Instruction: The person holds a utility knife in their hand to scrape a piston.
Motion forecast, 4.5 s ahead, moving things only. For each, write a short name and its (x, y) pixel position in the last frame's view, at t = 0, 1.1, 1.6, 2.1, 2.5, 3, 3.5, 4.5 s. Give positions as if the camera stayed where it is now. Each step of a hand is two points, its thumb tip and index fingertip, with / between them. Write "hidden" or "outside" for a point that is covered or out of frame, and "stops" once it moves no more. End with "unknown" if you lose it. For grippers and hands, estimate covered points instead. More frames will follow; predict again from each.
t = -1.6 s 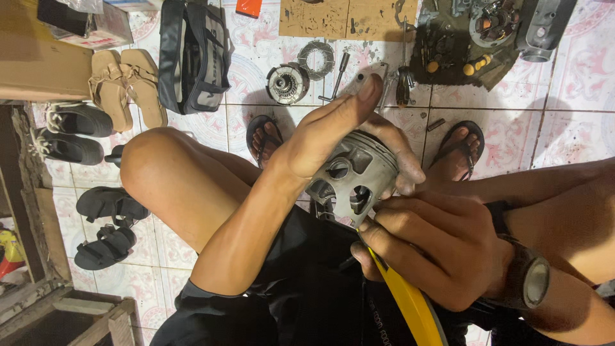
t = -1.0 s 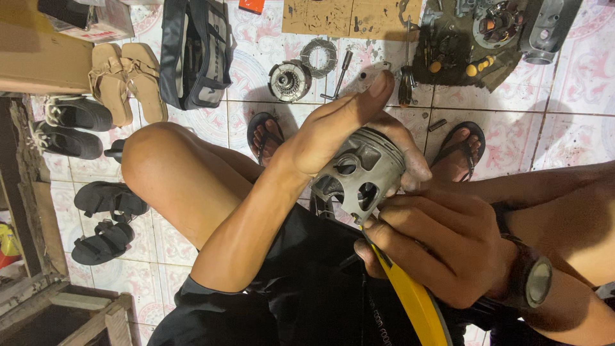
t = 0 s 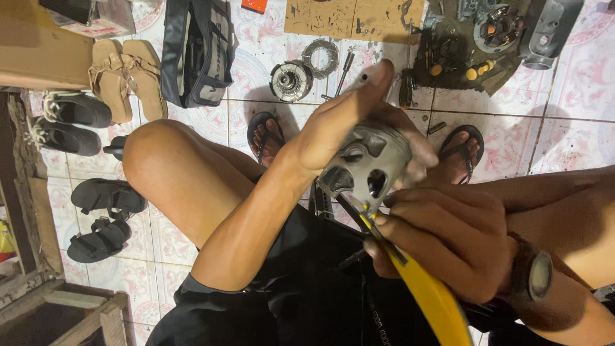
gray metal piston: (366, 167) (375, 132) (376, 133) (345, 108) (340, 114) (343, 131) (360, 117) (374, 120)
yellow utility knife: (420, 282) (421, 242) (416, 238) (566, 219) (550, 215) (511, 229) (496, 231) (426, 220)
left hand: (383, 65)/(428, 163) (346, 45)/(416, 95) (340, 50)/(408, 89) (317, 40)/(379, 55) (320, 50)/(383, 71) (328, 51)/(387, 91) (304, 50)/(383, 64) (316, 55)/(391, 74)
right hand: (372, 244)/(383, 223) (373, 205)/(402, 178) (365, 199)/(403, 176) (492, 175)/(526, 129) (487, 178)/(519, 136) (441, 209)/(452, 174) (425, 214)/(448, 175) (377, 186)/(418, 170)

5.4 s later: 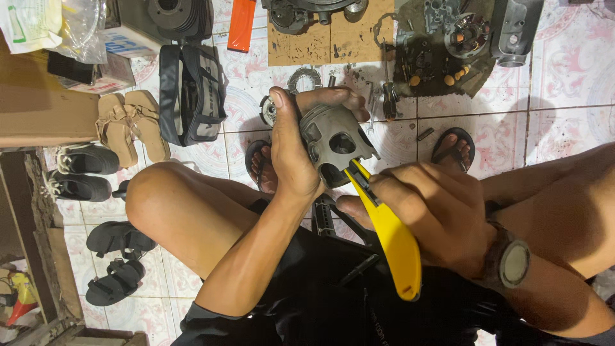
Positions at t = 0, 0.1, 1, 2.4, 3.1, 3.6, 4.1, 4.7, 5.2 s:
yellow utility knife: (389, 227) (391, 224) (384, 224) (383, 225) (430, 220) (394, 225) (390, 219) (383, 221) (405, 222)
right hand: (346, 203)/(376, 182) (346, 200)/(377, 181) (344, 196)/(375, 181) (344, 197)/(376, 181) (378, 196)/(399, 177) (350, 201)/(380, 182) (347, 196)/(382, 176) (343, 197)/(378, 176) (353, 205)/(384, 183)

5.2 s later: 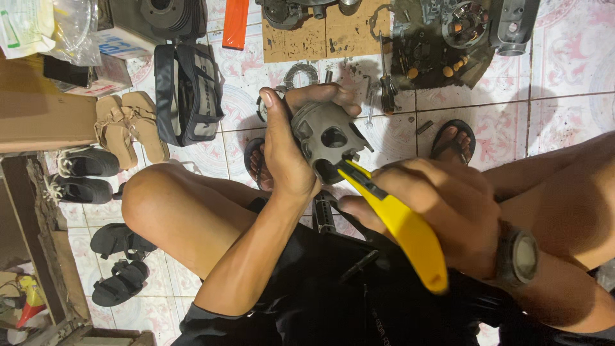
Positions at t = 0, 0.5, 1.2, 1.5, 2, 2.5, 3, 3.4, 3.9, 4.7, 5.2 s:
gray metal piston: (330, 138) (325, 132) (333, 130) (331, 131) (329, 130) (327, 130) (323, 132) (322, 133) (321, 134) (318, 134) (314, 134)
yellow utility knife: (399, 219) (420, 186) (385, 169) (393, 160) (387, 161) (390, 168) (395, 168) (394, 174) (395, 179) (394, 193) (392, 199)
left hand: (266, 97)/(331, 98) (263, 91)/(326, 87) (270, 92)/(333, 87) (269, 93)/(331, 87) (267, 96)/(325, 87) (263, 98)/(322, 88) (257, 99)/(319, 91) (255, 99)/(318, 94) (254, 99)/(318, 95) (250, 97)/(314, 91) (246, 100)/(308, 93)
right hand: (346, 203)/(376, 180) (374, 191)/(385, 160) (365, 175)/(375, 151) (364, 176)/(373, 148) (364, 176)/(372, 149) (365, 179)/(370, 151) (367, 181)/(374, 151) (365, 182)/(368, 153) (366, 183)/(367, 157) (368, 191)/(373, 169) (362, 200)/(369, 178)

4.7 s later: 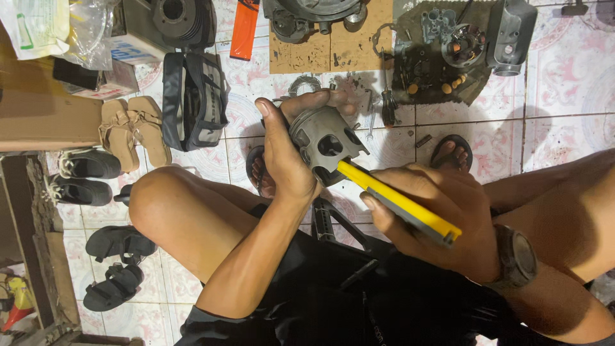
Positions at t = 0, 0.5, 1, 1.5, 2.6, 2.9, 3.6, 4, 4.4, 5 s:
gray metal piston: (326, 143) (323, 143) (323, 143) (319, 140) (316, 142) (320, 140) (311, 142) (316, 141) (318, 139) (321, 140)
yellow utility knife: (398, 201) (396, 206) (398, 208) (395, 208) (402, 218) (409, 208) (403, 208) (409, 201) (409, 195) (406, 190)
left hand: (263, 106)/(324, 103) (259, 109)/(318, 104) (260, 106)/(319, 104) (256, 103)/(314, 101) (248, 123)/(312, 99) (275, 112)/(317, 91) (275, 105)/(306, 104) (268, 103)/(314, 100) (254, 101)/(325, 96) (248, 102)/(328, 99)
right hand: (373, 198)/(378, 178) (368, 206)/(375, 185) (366, 211)/(373, 192) (365, 208)/(374, 189) (368, 210)/(376, 195) (374, 201)/(379, 188) (366, 207)/(374, 194) (371, 205)/(382, 191) (374, 200)/(385, 184) (373, 197)/(384, 178)

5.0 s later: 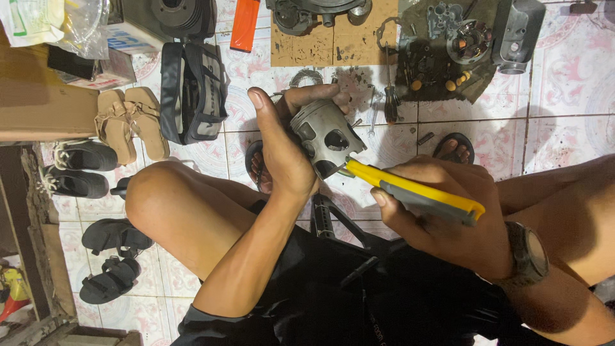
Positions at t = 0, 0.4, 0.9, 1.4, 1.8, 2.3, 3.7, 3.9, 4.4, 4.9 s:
yellow utility knife: (413, 191) (416, 189) (414, 186) (416, 188) (417, 184) (412, 187) (503, 197) (513, 184) (479, 209) (414, 206)
left hand: (252, 96)/(335, 95) (253, 100)/(336, 95) (255, 99)/(336, 94) (255, 102)/(335, 94) (256, 100)/(335, 94) (259, 101)/(338, 95) (251, 100)/(330, 104) (256, 95)/(335, 106) (259, 85)/(330, 96) (263, 92)/(325, 100)
right hand: (379, 198)/(391, 179) (379, 192)/(392, 176) (379, 189)/(392, 174) (378, 192)/(389, 178) (377, 189)/(390, 174) (378, 192)/(386, 174) (440, 200)/(460, 177) (454, 193)/(465, 171) (418, 201)/(432, 181) (376, 207)/(385, 191)

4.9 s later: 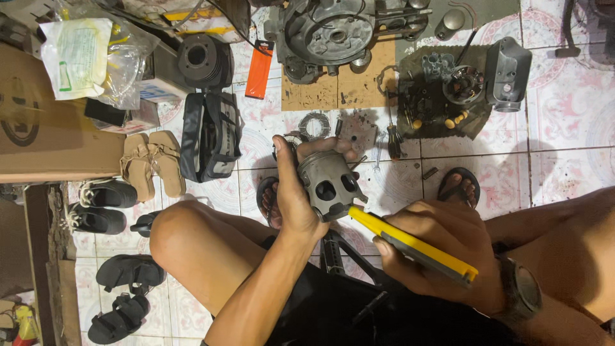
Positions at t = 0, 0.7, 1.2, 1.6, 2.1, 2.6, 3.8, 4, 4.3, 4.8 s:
yellow utility knife: (411, 243) (411, 239) (412, 247) (406, 238) (405, 237) (406, 243) (407, 259) (411, 255) (414, 243) (420, 232)
left hand: (277, 143)/(330, 149) (279, 142)/(334, 149) (279, 142)/(334, 150) (284, 140)/(338, 149) (282, 141)/(337, 150) (283, 142)/(339, 150) (295, 160)/(328, 155) (294, 156)/(324, 154) (292, 154)/(317, 154) (289, 151)/(315, 149)
right hand: (377, 244)/(384, 230) (377, 238)/(384, 225) (376, 242)/(383, 228) (376, 239)/(383, 223) (375, 238)/(381, 221) (374, 242)/(379, 225) (374, 247)/(382, 233) (375, 245)/(383, 228) (377, 237)/(387, 225) (381, 232)/(392, 217)

